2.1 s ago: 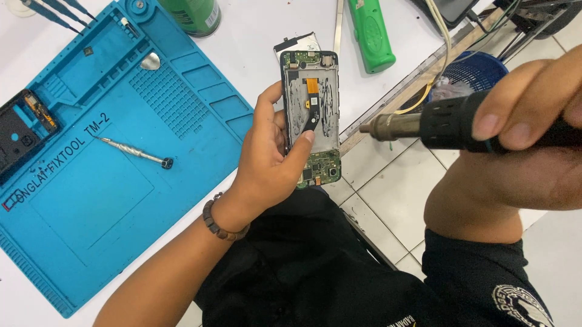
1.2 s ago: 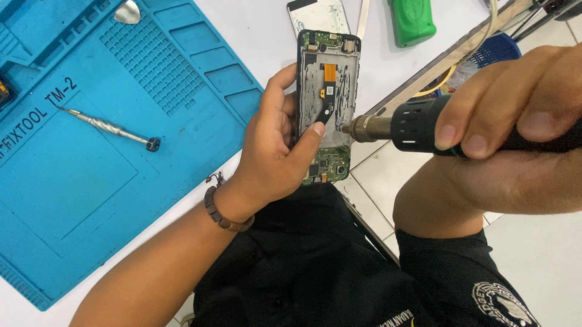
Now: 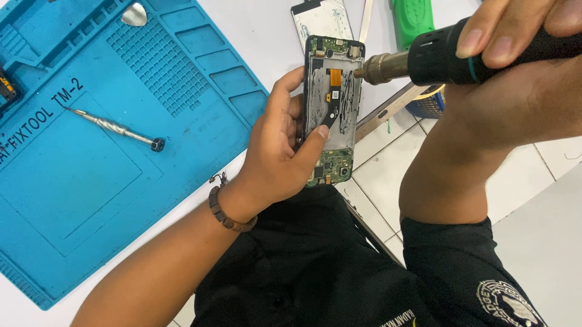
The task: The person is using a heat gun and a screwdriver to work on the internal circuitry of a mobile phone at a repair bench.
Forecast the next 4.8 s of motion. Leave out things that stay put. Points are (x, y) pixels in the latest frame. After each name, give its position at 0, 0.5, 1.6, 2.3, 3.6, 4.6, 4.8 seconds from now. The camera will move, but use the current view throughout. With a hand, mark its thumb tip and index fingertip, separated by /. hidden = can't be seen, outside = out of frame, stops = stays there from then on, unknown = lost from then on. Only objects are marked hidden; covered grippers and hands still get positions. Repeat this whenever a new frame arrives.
black heat gun: (455, 55) (444, 106) (441, 97) (460, 71) (460, 61) outside hidden
right hand: outside/(551, 25) outside/(529, 90) outside/(530, 74) outside/(553, 45) outside/(561, 33) outside unknown

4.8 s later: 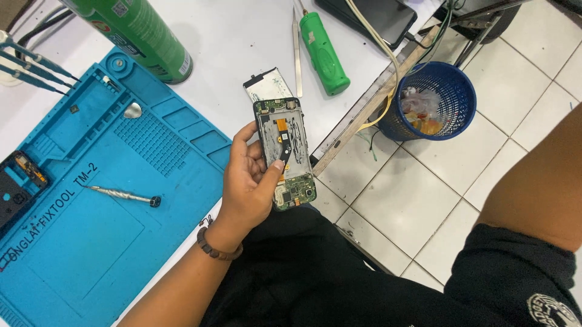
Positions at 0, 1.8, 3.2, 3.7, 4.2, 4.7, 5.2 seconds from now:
opened smartphone: (286, 153) (235, 150) outside outside outside outside outside
green-handled screwdriver tool: (323, 52) (323, 52) (239, 311) (237, 317) (238, 315) (235, 312) (236, 310)
left hand: (275, 164)/(260, 124) (231, 165)/(199, 124) outside outside outside outside outside

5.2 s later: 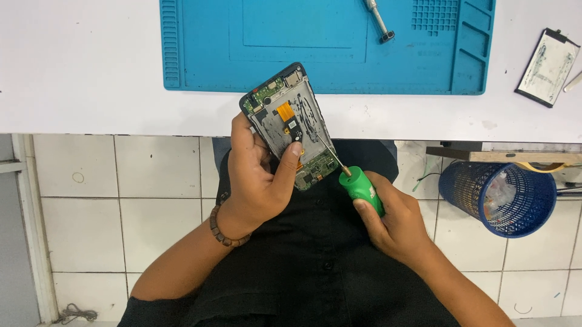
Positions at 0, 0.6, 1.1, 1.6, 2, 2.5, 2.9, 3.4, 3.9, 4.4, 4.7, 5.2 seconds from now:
opened smartphone: (290, 125) (291, 127) (292, 129) (291, 129) (293, 128) (295, 130) (296, 134) (291, 136) (292, 140) stops
green-handled screwdriver tool: (360, 187) (357, 189) (355, 189) (353, 185) (352, 183) (353, 181) (354, 180) (353, 179) (353, 181) (350, 177) stops
left hand: (294, 145)/(268, 106) (289, 145)/(262, 116) (289, 149)/(260, 119) (293, 144)/(264, 118) (296, 147)/(265, 122) (299, 146)/(271, 124) (299, 147)/(277, 124) (295, 147)/(277, 125) (294, 147)/(279, 126) stops
right hand: (359, 202)/(359, 177) (358, 202)/(356, 177) (358, 202)/(355, 177) (356, 199)/(353, 176) (355, 198)/(354, 172) (355, 195)/(354, 171) (355, 195)/(355, 170) (356, 194)/(355, 169) (353, 195)/(353, 170) (352, 191)/(351, 167) stops

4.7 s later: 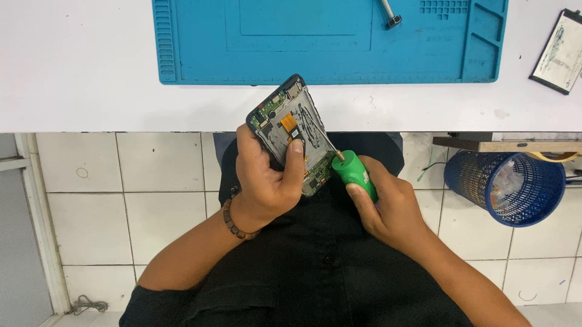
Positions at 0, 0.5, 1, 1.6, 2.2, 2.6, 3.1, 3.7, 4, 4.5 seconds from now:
opened smartphone: (294, 134) (295, 136) (287, 132) (286, 129) (289, 129) (284, 129) (281, 128) (279, 125) (278, 124) (273, 123)
left hand: (297, 142)/(280, 125) (299, 142)/(282, 123) (289, 141)/(273, 120) (289, 137)/(271, 119) (291, 136)/(273, 118) (287, 137)/(268, 118) (280, 138)/(262, 118) (276, 134)/(256, 115) (283, 135)/(259, 118) (282, 132)/(257, 117)

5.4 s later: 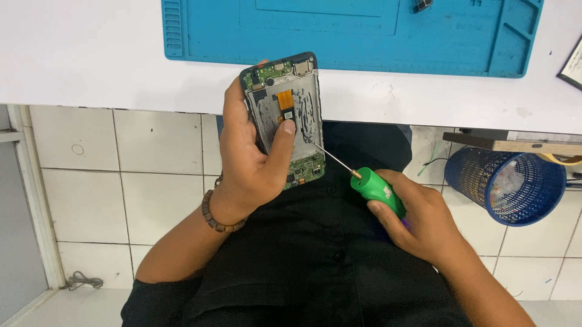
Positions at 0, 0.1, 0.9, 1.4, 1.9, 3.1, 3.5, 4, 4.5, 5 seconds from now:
opened smartphone: (285, 119) (283, 117) (296, 101) (301, 117) (307, 118) (307, 116) (307, 117) (308, 116) (303, 118) (301, 117)
green-handled screwdriver tool: (375, 189) (374, 187) (373, 176) (367, 178) (363, 175) (364, 169) (362, 171) (362, 170) (360, 171) (357, 171)
left hand: (286, 122)/(259, 69) (287, 122)/(255, 73) (275, 117)/(258, 77) (293, 126)/(282, 92) (302, 133)/(287, 100) (303, 131)/(289, 99) (301, 133)/(287, 100) (302, 131)/(289, 100) (298, 133)/(283, 102) (297, 128)/(283, 99)
right hand: (372, 205)/(371, 177) (372, 204)/(371, 177) (372, 191)/(371, 162) (367, 191)/(364, 163) (363, 187)/(360, 159) (365, 184)/(364, 157) (362, 185)/(361, 158) (363, 183)/(362, 155) (361, 184)/(358, 157) (359, 183)/(356, 157)

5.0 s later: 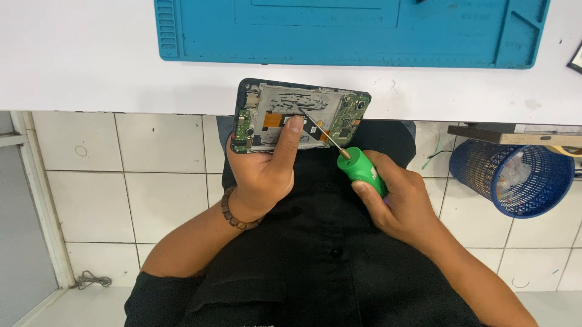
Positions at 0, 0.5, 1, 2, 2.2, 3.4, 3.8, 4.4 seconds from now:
opened smartphone: (300, 115) (300, 115) (299, 115) (290, 116) (292, 115) (289, 116) stops
left hand: (296, 127)/(281, 98) (295, 127)/(280, 98) (296, 124)/(280, 99) (285, 124)/(265, 101) (287, 124)/(266, 100) (286, 125)/(267, 106) (284, 123)/(263, 104) (282, 122)/(259, 103)

